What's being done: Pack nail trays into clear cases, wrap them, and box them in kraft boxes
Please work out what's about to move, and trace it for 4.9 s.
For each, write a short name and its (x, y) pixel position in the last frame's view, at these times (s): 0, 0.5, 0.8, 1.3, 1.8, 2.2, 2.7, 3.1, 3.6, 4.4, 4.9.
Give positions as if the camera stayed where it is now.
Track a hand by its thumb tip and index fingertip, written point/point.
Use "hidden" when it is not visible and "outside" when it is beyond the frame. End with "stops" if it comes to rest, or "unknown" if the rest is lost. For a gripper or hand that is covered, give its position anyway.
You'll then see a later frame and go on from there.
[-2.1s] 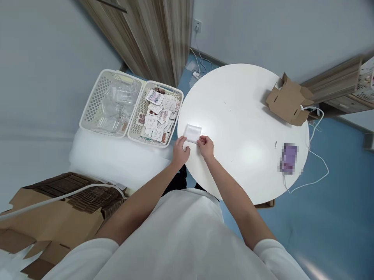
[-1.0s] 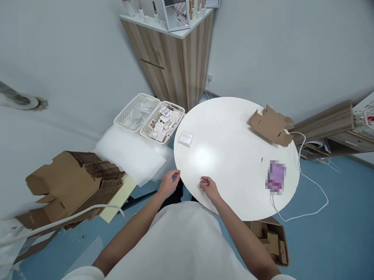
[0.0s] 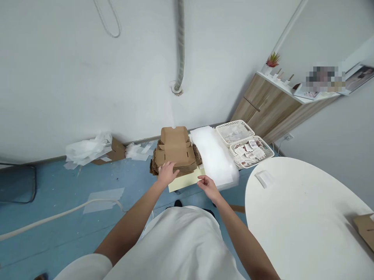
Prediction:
kraft mailer box: (175, 148) (176, 148) (175, 146) (175, 146) (175, 147) (175, 147) (175, 149) (183, 153) (207, 166) (312, 251) (306, 246)
left hand: (178, 170)/(177, 164) (179, 166)/(177, 161) (179, 166)/(177, 163) (178, 165)/(177, 165) (177, 164)/(176, 167) (173, 162)/(174, 163) (171, 170)/(176, 170) (178, 176)/(182, 172) (185, 179)/(179, 172) (276, 232)/(277, 222) (279, 221)/(281, 217)
right hand: (199, 182)/(198, 178) (189, 168)/(189, 161) (191, 164)/(191, 156) (192, 162)/(192, 154) (195, 166)/(193, 160) (187, 177)/(187, 166) (194, 155)/(200, 151) (205, 165)/(205, 163) (233, 182)/(231, 183) outside outside

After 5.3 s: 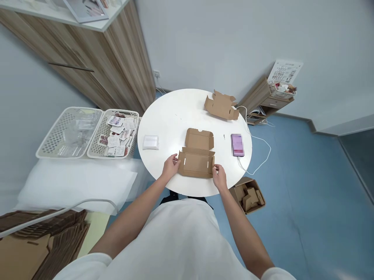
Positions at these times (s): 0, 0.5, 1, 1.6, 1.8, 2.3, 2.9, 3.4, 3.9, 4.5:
kraft mailer box: (197, 155) (199, 151) (197, 151) (197, 153) (196, 155) (195, 155) (189, 157) (187, 161) stops
left hand: (180, 161)/(178, 154) (190, 174)/(193, 167) (189, 173)/(193, 171) (190, 172)/(193, 153) (189, 172)/(193, 153) (183, 169)/(171, 152) (171, 168)/(172, 165) (174, 168)/(173, 165) (173, 171)/(171, 170) (180, 176)/(171, 160)
right hand: (215, 168)/(214, 165) (214, 150)/(213, 144) (208, 146)/(206, 141) (212, 151)/(207, 149) (210, 155)/(209, 149) (201, 173)/(200, 154) (198, 176)/(196, 157) (190, 183)/(192, 160) unknown

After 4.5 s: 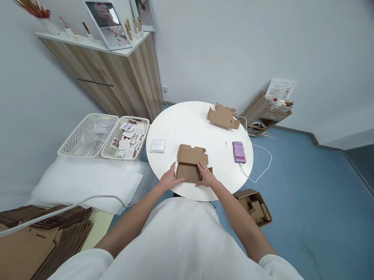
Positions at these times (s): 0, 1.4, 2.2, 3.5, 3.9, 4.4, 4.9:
kraft mailer box: (191, 164) (194, 163) (194, 163) (195, 161) (203, 158) (204, 155) (204, 153)
left hand: (183, 178)/(176, 163) (188, 183)/(186, 159) (188, 182)/(185, 160) (184, 183)/(181, 170) (191, 184)/(188, 169) (195, 180)/(190, 166) (184, 181)/(175, 173)
right hand: (196, 187)/(198, 163) (204, 173)/(204, 172) (206, 174)/(207, 177) (206, 184)/(208, 176) (209, 186)/(216, 174) (211, 180)/(215, 171) (208, 183)/(207, 182)

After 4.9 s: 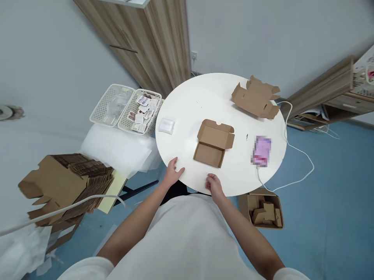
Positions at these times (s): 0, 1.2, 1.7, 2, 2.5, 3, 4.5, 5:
foam-wrapped nail case: (167, 125) (167, 128) (177, 138) (202, 143) (210, 154) (209, 156) (196, 155) (196, 155)
kraft mailer box: (213, 145) (213, 145) (213, 145) (213, 145) (213, 145) (213, 145) (209, 146) (201, 148)
left hand: (183, 168)/(178, 158) (162, 131)/(163, 127) (171, 141)/(171, 137) (195, 147)/(195, 141) (202, 157)/(205, 152) (201, 158)/(203, 156) (193, 146)/(200, 139) (189, 140)/(193, 137)
right hand: (208, 178)/(209, 176) (172, 132)/(174, 129) (182, 142)/(184, 139) (207, 151)/(209, 147) (215, 162)/(215, 156) (214, 163)/(211, 158) (234, 148)/(227, 142) (221, 150)/(219, 145)

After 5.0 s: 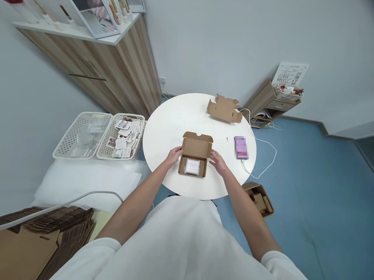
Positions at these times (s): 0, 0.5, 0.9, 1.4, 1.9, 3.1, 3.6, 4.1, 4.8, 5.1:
kraft mailer box: (195, 156) (193, 154) (193, 150) (190, 159) (189, 166) (193, 162) (191, 165) stops
left hand: (183, 151)/(185, 148) (181, 141)/(184, 145) (180, 141)/(183, 143) (170, 144)/(180, 147) (179, 165)/(175, 158) (180, 169)/(182, 163) (178, 165)/(181, 164) (176, 166)/(179, 166) (178, 169)/(177, 164) (177, 170)/(178, 162)
right hand: (213, 152)/(209, 149) (208, 148)/(209, 144) (208, 149)/(207, 143) (206, 163)/(203, 153) (202, 169)/(204, 167) (208, 167)/(206, 163) (207, 158)/(209, 169) (206, 160)/(203, 168) (204, 169)/(203, 163) (203, 173)/(204, 164)

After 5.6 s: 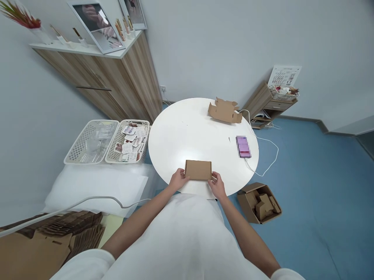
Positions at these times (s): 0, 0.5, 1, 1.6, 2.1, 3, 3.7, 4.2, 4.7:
kraft mailer box: (198, 170) (200, 173) (198, 176) (196, 177) (223, 176) (274, 204) (274, 204) hidden hidden
left hand: (189, 178)/(185, 173) (189, 178)/(189, 171) (189, 177)/(187, 168) (191, 177)/(188, 166) (249, 181)/(244, 168) (298, 215)/(297, 207) (249, 190)/(244, 182) (187, 189)/(185, 182) (168, 191)/(163, 187)
right hand: (209, 180)/(212, 173) (209, 176)/(210, 172) (209, 176)/(211, 172) (210, 177)/(212, 172) (265, 189)/(264, 184) unknown

